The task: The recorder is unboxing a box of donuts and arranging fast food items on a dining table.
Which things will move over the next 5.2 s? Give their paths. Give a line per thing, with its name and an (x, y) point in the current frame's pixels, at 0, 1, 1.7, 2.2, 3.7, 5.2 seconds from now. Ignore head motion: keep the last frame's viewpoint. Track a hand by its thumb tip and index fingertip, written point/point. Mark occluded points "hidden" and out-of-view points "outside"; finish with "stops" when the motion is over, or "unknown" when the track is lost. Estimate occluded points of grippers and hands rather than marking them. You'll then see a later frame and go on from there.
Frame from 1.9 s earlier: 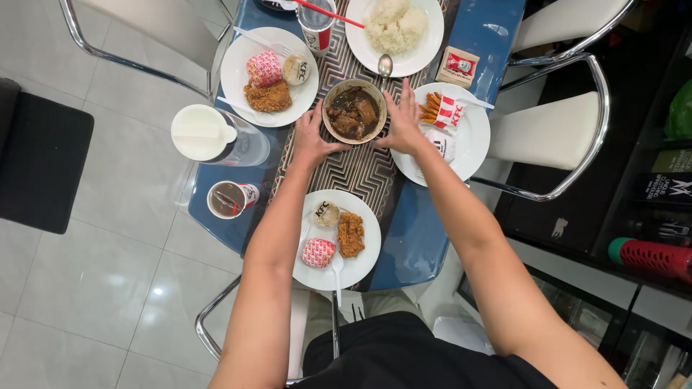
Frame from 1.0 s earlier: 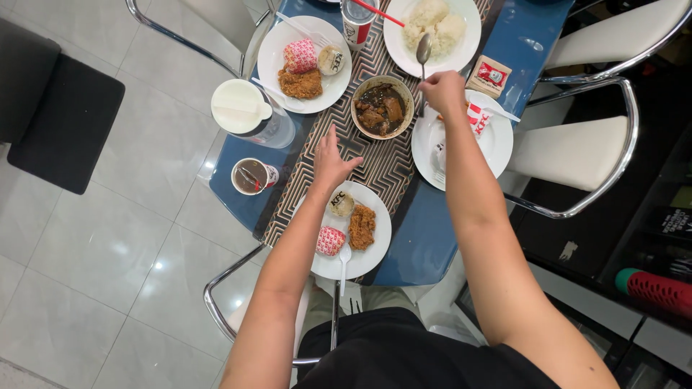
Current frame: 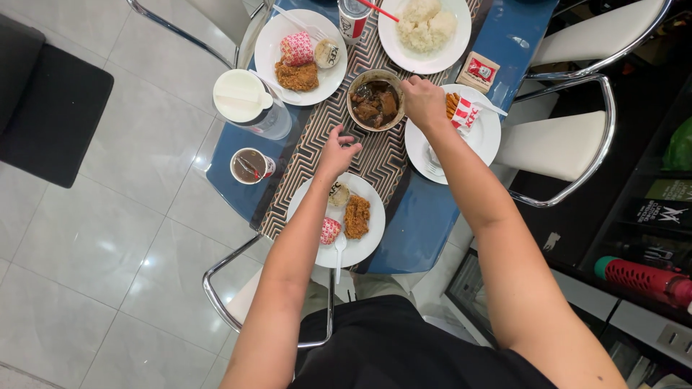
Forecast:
metal spoon: (391, 86) (390, 96) (387, 95) (391, 98) (385, 104) (388, 88)
right hand: (408, 93)/(404, 88) (413, 112)/(407, 107) (411, 112)/(407, 108) (414, 118)/(408, 109) (399, 125)/(396, 116) (405, 103)/(397, 96)

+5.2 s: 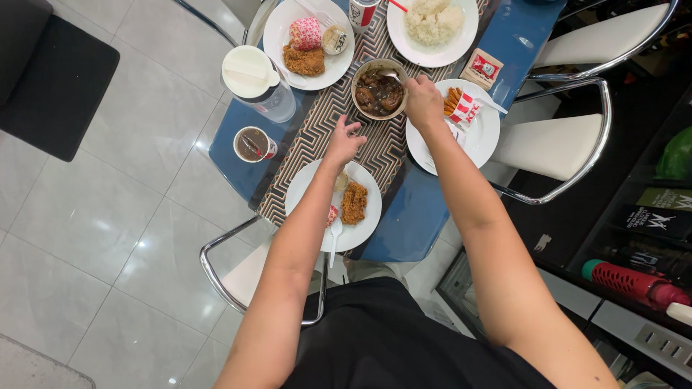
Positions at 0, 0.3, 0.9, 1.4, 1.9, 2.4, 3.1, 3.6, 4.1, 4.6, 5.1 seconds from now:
metal spoon: (396, 77) (402, 89) (399, 90) (408, 115) stops
white plastic spoon: (334, 239) (334, 239) (334, 239) (334, 239) (334, 239) (332, 239) (377, 235) (427, 206) (435, 188) stops
white plastic fork: hidden hidden hidden (297, 218) (297, 218) (297, 217) (300, 218) (344, 208) (429, 189) stops
left hand: (365, 138)/(343, 113) (367, 137)/(346, 111) (364, 136)/(343, 110) (301, 189)/(293, 170) (315, 238)/(304, 214) (286, 231)/(278, 224) (298, 230)/(292, 226) (347, 229)/(340, 228) (426, 211)/(420, 209) stops
right hand: (412, 92)/(405, 85) (415, 107)/(412, 99) (407, 112)/(404, 102) (383, 143)/(388, 141) (350, 251)/(358, 252) (326, 258)/(334, 260) (370, 256)/(371, 254) (429, 226)/(430, 226) (439, 206)/(438, 203) (439, 206)/(437, 202) (449, 195)/(453, 187)

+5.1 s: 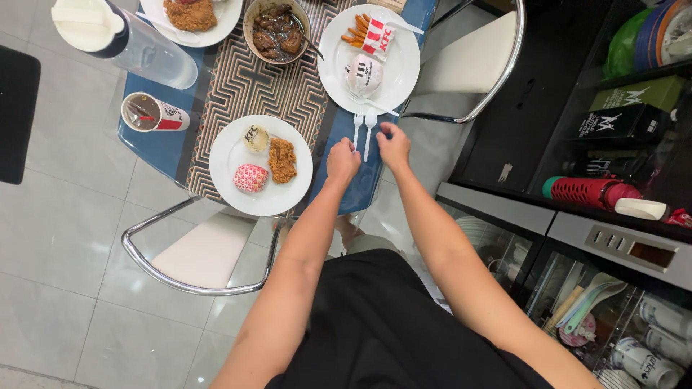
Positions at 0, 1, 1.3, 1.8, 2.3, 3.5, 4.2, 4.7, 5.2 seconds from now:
pink patterned paper wrapper: (251, 177) (251, 177) (255, 176) (245, 184) (246, 194) (256, 182) (256, 186) (252, 181) (248, 182)
left hand: (358, 152)/(351, 149) (303, 164)/(295, 159) (262, 197)/(238, 170) (219, 193)/(232, 185) (224, 202)/(237, 195) (219, 185)/(221, 196) (236, 174)/(252, 176) (233, 188)/(239, 173) (210, 188)/(224, 176)
right hand: (379, 132)/(383, 123) (329, 161)/(328, 150) (278, 206)/(275, 197) (251, 201)/(254, 187) (232, 206)/(236, 200) (265, 185)/(262, 189) (241, 227)/(233, 224) (232, 206)/(244, 193) (257, 185)/(258, 185)

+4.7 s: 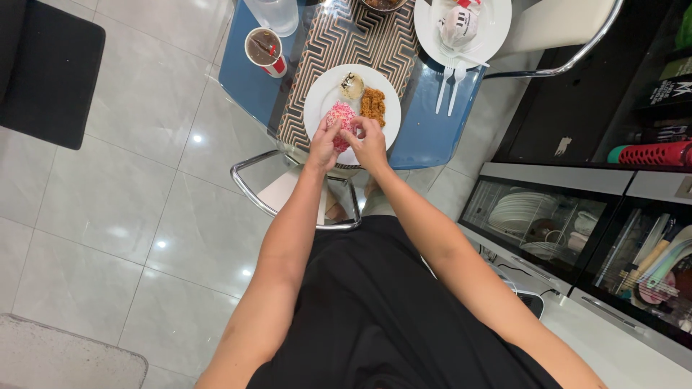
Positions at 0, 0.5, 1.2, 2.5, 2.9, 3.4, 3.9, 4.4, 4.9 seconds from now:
pink patterned paper wrapper: (342, 122) (335, 125) (316, 138) (318, 130) (348, 106) (336, 121) (339, 122) (334, 142) (338, 105)
yellow rice ball: hidden (343, 117) (322, 131) (340, 122) stops
left hand: (337, 119)/(338, 108) (317, 117)/(327, 108) (303, 118)/(311, 116) (310, 117)/(311, 120) (334, 96)/(329, 85) (320, 121)/(323, 111) (326, 120)/(321, 115) (323, 143)/(325, 132) (332, 113)/(331, 104)
right hand: (342, 132)/(352, 121) (359, 118)/(358, 119) (334, 159)/(333, 161) (335, 156)/(332, 159) (369, 119)/(371, 121) (353, 133)/(348, 125) (357, 134)/(353, 126) (347, 140)/(343, 135) (359, 126)/(339, 115)

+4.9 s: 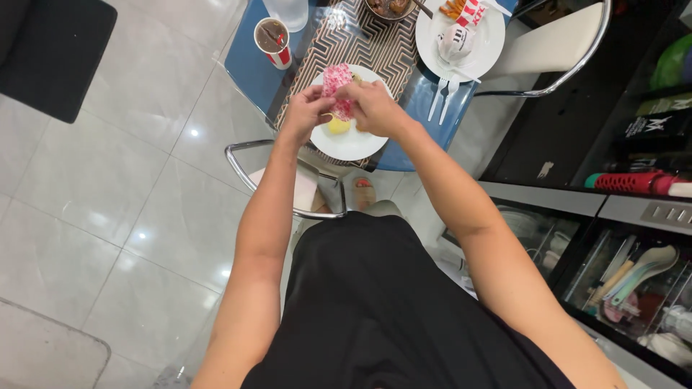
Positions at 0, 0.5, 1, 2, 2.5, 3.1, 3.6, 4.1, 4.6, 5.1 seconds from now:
pink patterned paper wrapper: (339, 89) (364, 119) (362, 117) (165, 240) (39, 377) outside outside outside outside outside
left hand: (332, 98)/(333, 90) (353, 126)/(357, 120) (363, 125)/(358, 119) (161, 252)/(159, 240) (39, 374)/(38, 370) outside outside outside outside outside
right hand: (357, 111)/(339, 98) (368, 130)/(365, 108) (376, 120)/(372, 115) (175, 233)/(167, 226) (34, 385)/(18, 388) outside outside outside outside outside

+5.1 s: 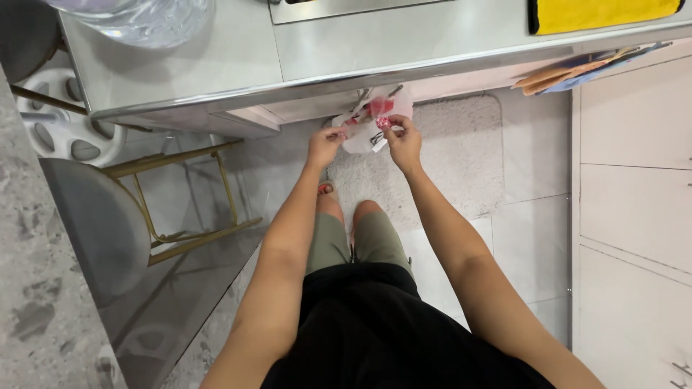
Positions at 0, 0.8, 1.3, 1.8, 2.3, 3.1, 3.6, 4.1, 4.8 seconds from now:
translucent plastic bag: (370, 119) (349, 127) (395, 132) (395, 132) hidden hidden hidden hidden hidden
left hand: (344, 136)/(346, 128) (333, 156)/(318, 137) (421, 188)/(419, 172) outside outside outside outside outside outside
right hand: (382, 127)/(387, 119) (370, 144)/(370, 121) (458, 212)/(463, 201) outside outside outside outside outside outside

